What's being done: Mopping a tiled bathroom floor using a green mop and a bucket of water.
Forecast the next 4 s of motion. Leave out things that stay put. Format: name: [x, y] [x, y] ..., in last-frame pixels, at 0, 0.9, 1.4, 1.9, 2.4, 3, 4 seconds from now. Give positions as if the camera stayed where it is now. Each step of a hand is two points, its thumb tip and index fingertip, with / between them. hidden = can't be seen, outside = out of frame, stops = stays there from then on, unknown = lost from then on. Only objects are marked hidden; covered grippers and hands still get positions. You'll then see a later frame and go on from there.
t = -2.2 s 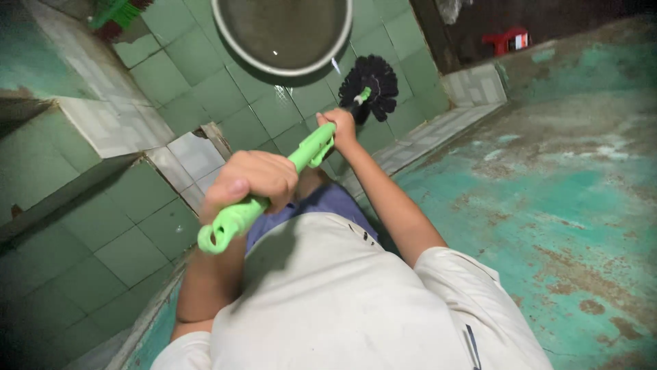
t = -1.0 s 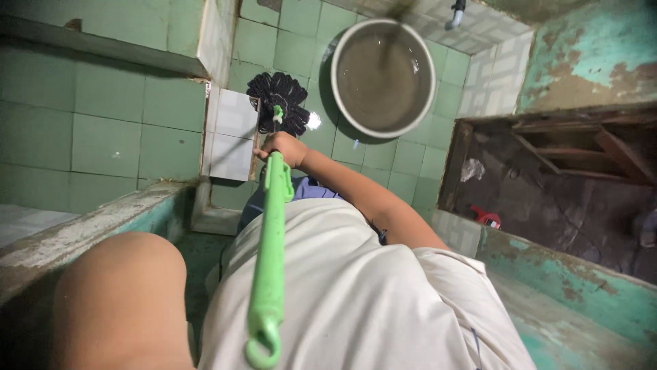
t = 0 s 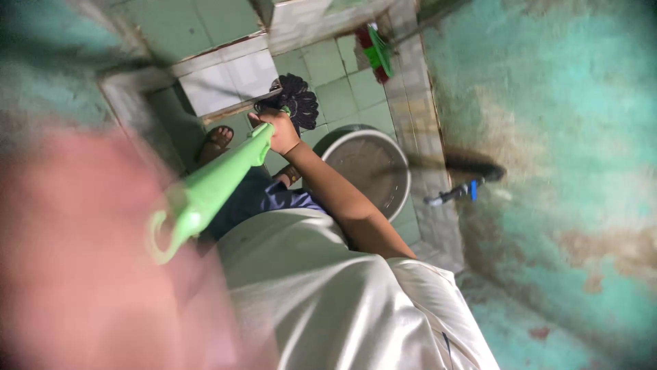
green-handled mop with black string head: [259, 139] [261, 239] [278, 246] [361, 141] [354, 180] outside [262, 314]
left hand: outside/[283, 342] [184, 346]/[183, 353] outside [384, 224]/[362, 237] [391, 290]/[375, 302] outside outside
right hand: [248, 124]/[253, 127] [270, 192]/[281, 194] [283, 182]/[291, 193] [343, 114]/[351, 119] [333, 144]/[346, 146] [240, 295]/[254, 284] [258, 249]/[268, 242]

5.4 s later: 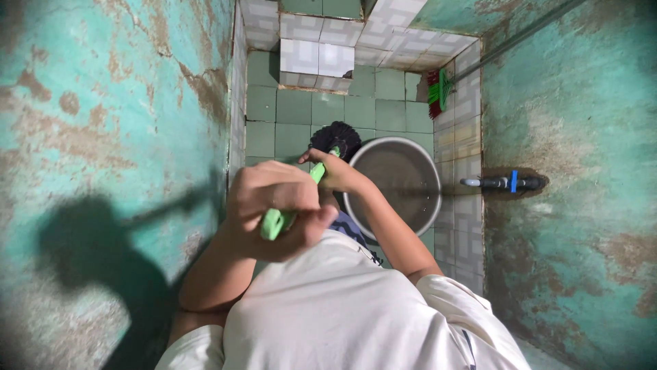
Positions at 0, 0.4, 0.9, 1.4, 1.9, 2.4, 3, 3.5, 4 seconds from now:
green-handled mop with black string head: [318, 171] [310, 183] [342, 185] [372, 115] [401, 81] [353, 92] [262, 193] [220, 197] [236, 130]
left hand: [325, 202]/[302, 209] [341, 211]/[312, 220] [383, 256]/[345, 249] [398, 134]/[372, 136] [423, 94]/[407, 96] [349, 81]/[336, 98] [206, 237]/[202, 254] [184, 288]/[153, 307] [243, 197]/[212, 191]
right hand: [317, 187]/[302, 162] [299, 176]/[303, 165] [323, 179]/[332, 184] [354, 121]/[364, 119] [388, 92]/[393, 84] [341, 108]/[347, 87] [268, 189]/[267, 174] [224, 184]/[234, 181] [241, 125]/[248, 125]

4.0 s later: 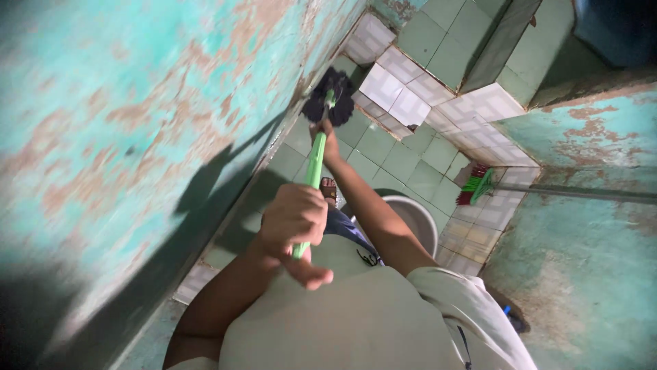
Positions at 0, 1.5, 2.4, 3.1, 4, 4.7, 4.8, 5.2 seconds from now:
green-handled mop with black string head: [318, 147] [382, 149] [514, 134] [517, 130] [387, 283] [404, 236] [401, 237] [444, 293]
left hand: [333, 268]/[304, 239] [379, 130]/[356, 142] [651, 134]/[647, 113] outside [485, 306]/[492, 289] [535, 267]/[544, 254] [535, 264]/[547, 252] [580, 341]/[603, 323]
right hand: [311, 126]/[316, 130] [364, 149]/[370, 147] [468, 134]/[466, 140] [450, 146]/[449, 148] [345, 275]/[335, 277] [347, 233]/[342, 227] [345, 235]/[340, 228] [387, 280]/[381, 274]

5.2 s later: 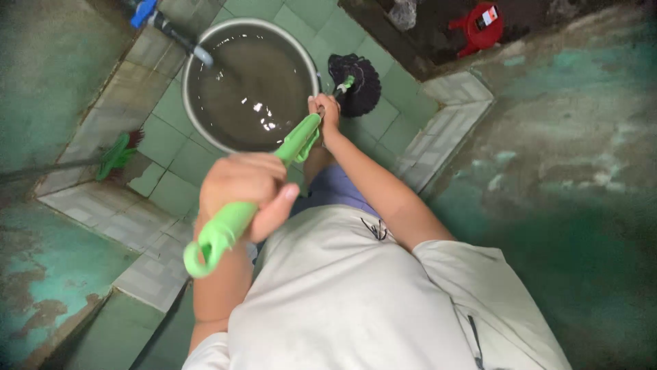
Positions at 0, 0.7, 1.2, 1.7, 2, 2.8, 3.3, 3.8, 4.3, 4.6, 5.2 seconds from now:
green-handled mop with black string head: [307, 128] [253, 19] [297, 122] [347, 228] [284, 272] [220, 337] [161, 285] [140, 346] outside [150, 362] [168, 307]
left hand: [292, 182]/[250, 205] [262, 7]/[242, 46] [237, 151]/[218, 169] [344, 349]/[319, 348] outside outside outside outside outside outside outside
right hand: [309, 99]/[317, 108] [248, 19]/[254, 20] [312, 116]/[314, 111] [348, 181]/[356, 185] [288, 226]/[298, 218] [215, 282]/[224, 266] [172, 233]/[169, 227] [163, 287]/[159, 275] [186, 328]/[188, 308] [182, 308]/[180, 294] [184, 272]/[176, 262]

